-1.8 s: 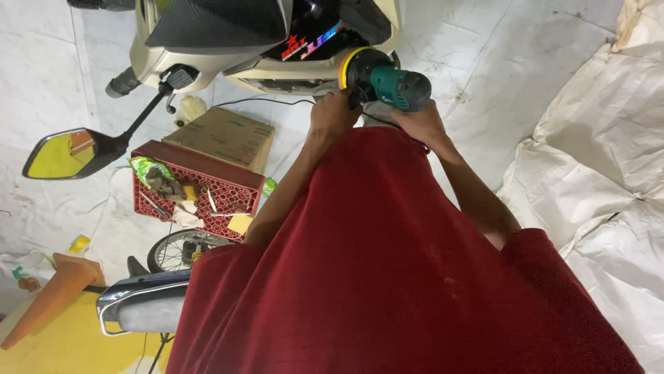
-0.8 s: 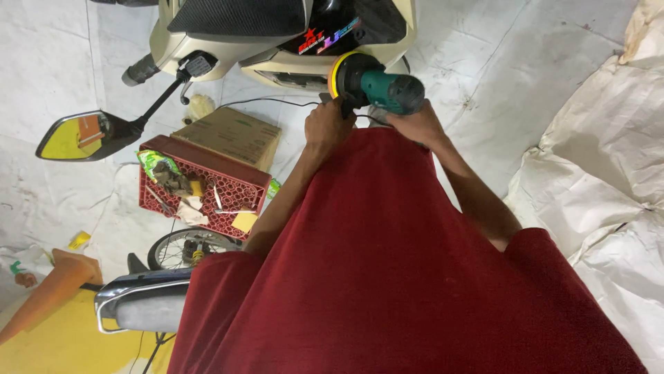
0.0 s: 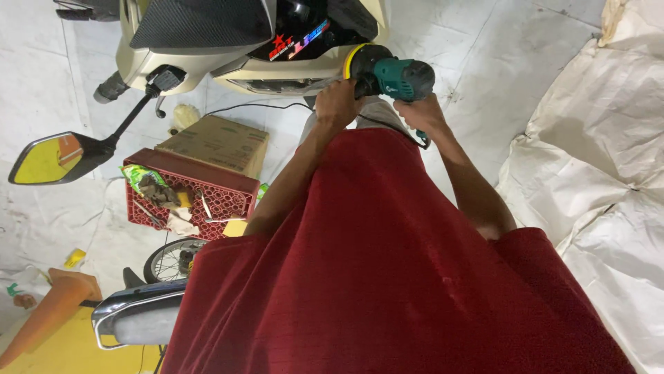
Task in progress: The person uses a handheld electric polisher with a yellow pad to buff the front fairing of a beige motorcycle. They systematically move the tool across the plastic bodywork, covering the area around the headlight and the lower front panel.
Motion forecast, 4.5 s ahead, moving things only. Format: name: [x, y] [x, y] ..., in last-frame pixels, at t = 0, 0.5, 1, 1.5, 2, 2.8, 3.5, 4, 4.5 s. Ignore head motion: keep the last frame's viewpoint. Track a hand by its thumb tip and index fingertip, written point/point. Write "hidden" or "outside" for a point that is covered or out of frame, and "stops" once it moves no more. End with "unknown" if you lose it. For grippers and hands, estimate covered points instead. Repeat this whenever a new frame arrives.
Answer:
teal electric polisher with yellow pad: [388, 75] [362, 80] [377, 80] [379, 81] [363, 88] [372, 85] [363, 84] [345, 88] [369, 73]
left hand: [367, 97]/[354, 86] [337, 107]/[329, 100] [353, 106]/[341, 98] [359, 107]/[345, 97] [339, 116]/[330, 109] [348, 110]/[339, 103] [337, 109]/[333, 99] [324, 120]/[316, 111] [346, 98]/[336, 91]
right hand: [395, 102]/[400, 107] [372, 107]/[374, 94] [388, 107]/[388, 101] [386, 109]/[390, 108] [375, 118]/[378, 110] [380, 112]/[386, 111] [373, 110]/[379, 113] [359, 116]/[361, 104] [379, 102]/[381, 102]

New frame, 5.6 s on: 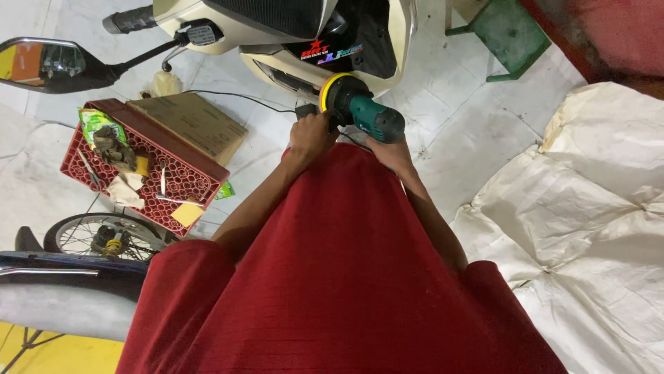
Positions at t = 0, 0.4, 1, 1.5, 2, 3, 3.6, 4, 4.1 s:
teal electric polisher with yellow pad: [361, 108] [388, 108] [374, 103] [369, 103] [403, 114] [352, 110] [353, 99] [361, 111] [358, 103]
left hand: [335, 131]/[330, 120] [365, 124]/[353, 115] [349, 121]/[338, 114] [342, 125]/[339, 114] [377, 128]/[372, 120] [329, 137]/[321, 124] [328, 121]/[321, 112] [333, 129]/[327, 120] [329, 122]/[323, 114]
right hand: [369, 137]/[370, 128] [389, 135]/[390, 137] [379, 131]/[380, 133] [375, 131]/[378, 133] [402, 140]/[404, 145] [359, 143]/[366, 133] [356, 133]/[370, 124] [360, 142]/[366, 132] [357, 139]/[365, 132]

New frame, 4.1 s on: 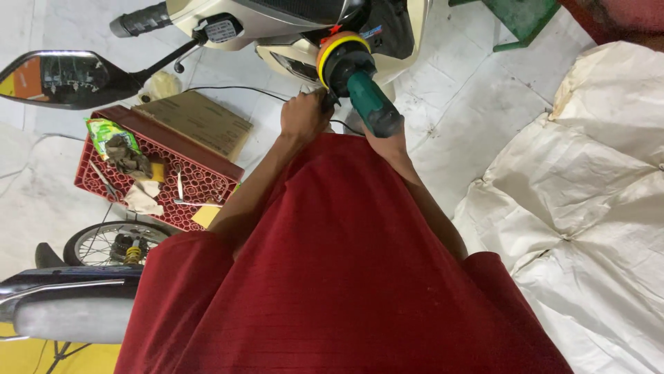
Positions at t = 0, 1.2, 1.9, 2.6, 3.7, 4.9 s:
teal electric polisher with yellow pad: [359, 84] [401, 87] [383, 83] [373, 69] [323, 72] [371, 77]
left hand: [332, 107]/[324, 100] [367, 104]/[359, 90] [355, 101]/[346, 87] [348, 95]/[338, 84] [311, 99]/[303, 94] [355, 105]/[341, 108]
right hand: [361, 122]/[368, 114] [391, 120]/[393, 128] [381, 119]/[388, 100] [377, 103]/[394, 91] [344, 95]/[349, 88] [386, 102]/[392, 98]

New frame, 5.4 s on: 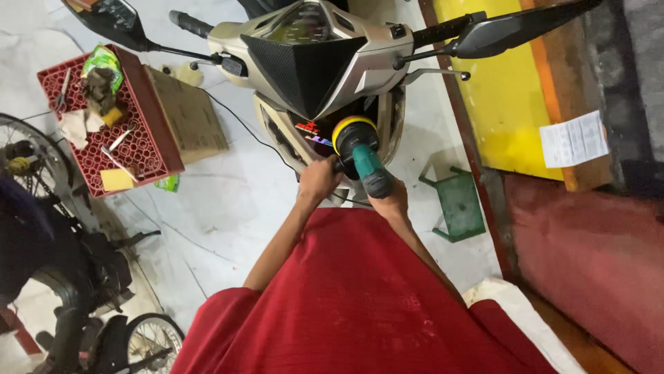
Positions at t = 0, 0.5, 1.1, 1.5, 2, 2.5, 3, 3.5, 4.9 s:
teal electric polisher with yellow pad: [362, 156] [347, 152] [355, 156] [364, 164] [373, 149] [373, 138] [374, 125] [379, 131] [371, 125]
left hand: [341, 172]/[336, 160] [331, 169]/[324, 163] [336, 171]/[330, 164] [344, 185]/[338, 180] [348, 167]/[339, 159] [348, 154]/[342, 145] [348, 143]/[343, 133] [353, 149]/[348, 138] [345, 146]/[339, 137]
right hand: [367, 185]/[376, 179] [355, 181]/[363, 175] [362, 185]/[370, 182] [371, 192]/[377, 187] [375, 177]/[382, 167] [376, 166]/[380, 158] [376, 156]/[383, 148] [381, 162]/[388, 152] [375, 157]/[380, 152]

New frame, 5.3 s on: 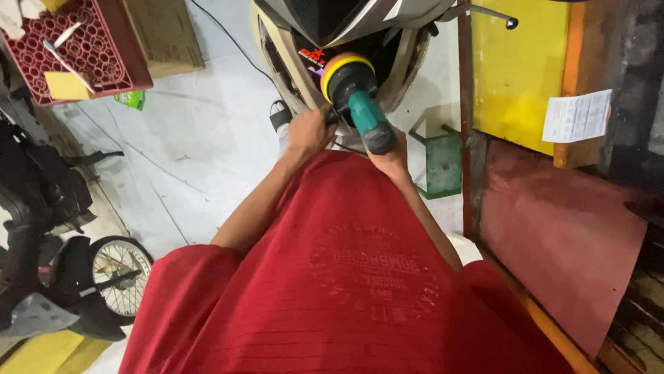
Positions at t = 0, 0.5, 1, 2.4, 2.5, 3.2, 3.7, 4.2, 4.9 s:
teal electric polisher with yellow pad: [358, 101] [339, 113] [344, 104] [330, 119] [322, 109] [342, 102] [362, 109] [371, 107] [361, 105]
left hand: [336, 123]/[330, 112] [326, 137]/[318, 131] [327, 127]/[323, 120] [319, 137]/[314, 133] [312, 133]/[306, 130] [319, 117]/[317, 104] [338, 117]/[335, 115] [347, 109]/[341, 103] [338, 114]/[332, 109]
right hand: [366, 137]/[375, 131] [349, 145]/[359, 133] [352, 141]/[363, 131] [337, 149]/[349, 127] [328, 144]/[340, 120] [342, 135]/[354, 124] [356, 146]/[364, 142] [367, 140]/[381, 134] [359, 140]/[364, 139]

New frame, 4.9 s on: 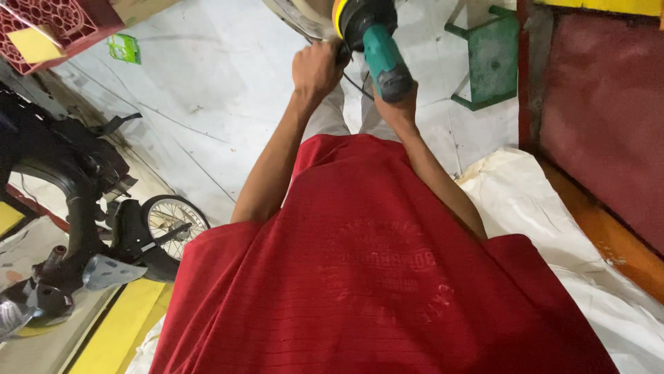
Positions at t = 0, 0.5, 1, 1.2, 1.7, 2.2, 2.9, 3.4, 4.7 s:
teal electric polisher with yellow pad: [375, 37] [362, 29] [372, 30] [377, 26] [367, 41] [363, 44] [484, 61] [467, 75] [376, 16]
left hand: [345, 56]/[337, 49] [331, 53]/[327, 37] [344, 61]/[337, 42] [348, 52]/[343, 37] [347, 68]/[338, 57] [290, 55]/[308, 58] outside outside [339, 57]/[324, 18]
right hand: [375, 85]/[381, 82] [368, 76]/[376, 68] [375, 79]/[385, 66] [378, 79]/[389, 66] [377, 88]/[389, 63] [359, 91]/[359, 86] [445, 108]/[433, 94] [438, 118]/[427, 110] [374, 66]/[387, 54]

